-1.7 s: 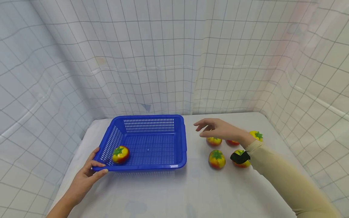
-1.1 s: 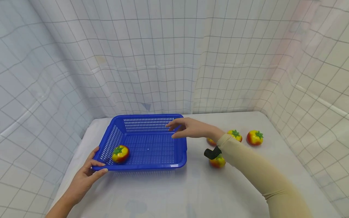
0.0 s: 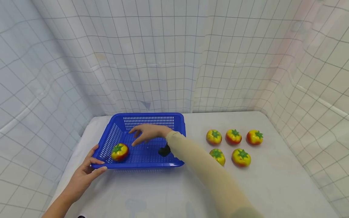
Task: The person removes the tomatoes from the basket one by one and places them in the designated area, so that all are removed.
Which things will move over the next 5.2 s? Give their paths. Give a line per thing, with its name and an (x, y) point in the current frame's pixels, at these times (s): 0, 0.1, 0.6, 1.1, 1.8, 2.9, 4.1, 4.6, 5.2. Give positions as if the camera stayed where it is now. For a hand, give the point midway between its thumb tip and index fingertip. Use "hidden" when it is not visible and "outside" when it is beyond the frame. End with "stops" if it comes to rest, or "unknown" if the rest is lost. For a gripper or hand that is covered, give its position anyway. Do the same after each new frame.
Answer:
yellow-red tomato: (120, 152) (120, 152) (120, 152) (120, 152) (120, 153) (122, 153) (137, 132) (143, 129) (150, 126)
right hand: (125, 141) (124, 142) (118, 145) (115, 147) (114, 149) (116, 152) (131, 132) (136, 129) (144, 125)

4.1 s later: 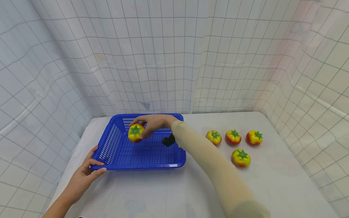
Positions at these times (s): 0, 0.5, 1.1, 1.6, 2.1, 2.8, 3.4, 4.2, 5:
yellow-red tomato: (136, 133) (142, 130) (150, 127) (161, 125) (174, 125) (190, 130) (203, 131) (218, 134) (232, 140)
right hand: (130, 133) (136, 129) (144, 126) (155, 124) (168, 123) (184, 128) (197, 130) (213, 132) (227, 139)

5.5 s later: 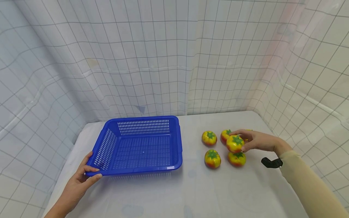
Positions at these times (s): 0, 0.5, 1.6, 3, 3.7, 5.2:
yellow-red tomato: (235, 144) (243, 146) (253, 150) (258, 152) stops
right hand: (230, 142) (238, 145) (247, 148) (253, 150) stops

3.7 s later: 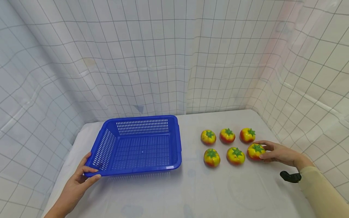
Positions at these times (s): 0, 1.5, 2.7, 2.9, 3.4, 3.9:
right hand: (251, 150) (252, 150) (253, 150) (254, 149) (258, 147) (262, 142)

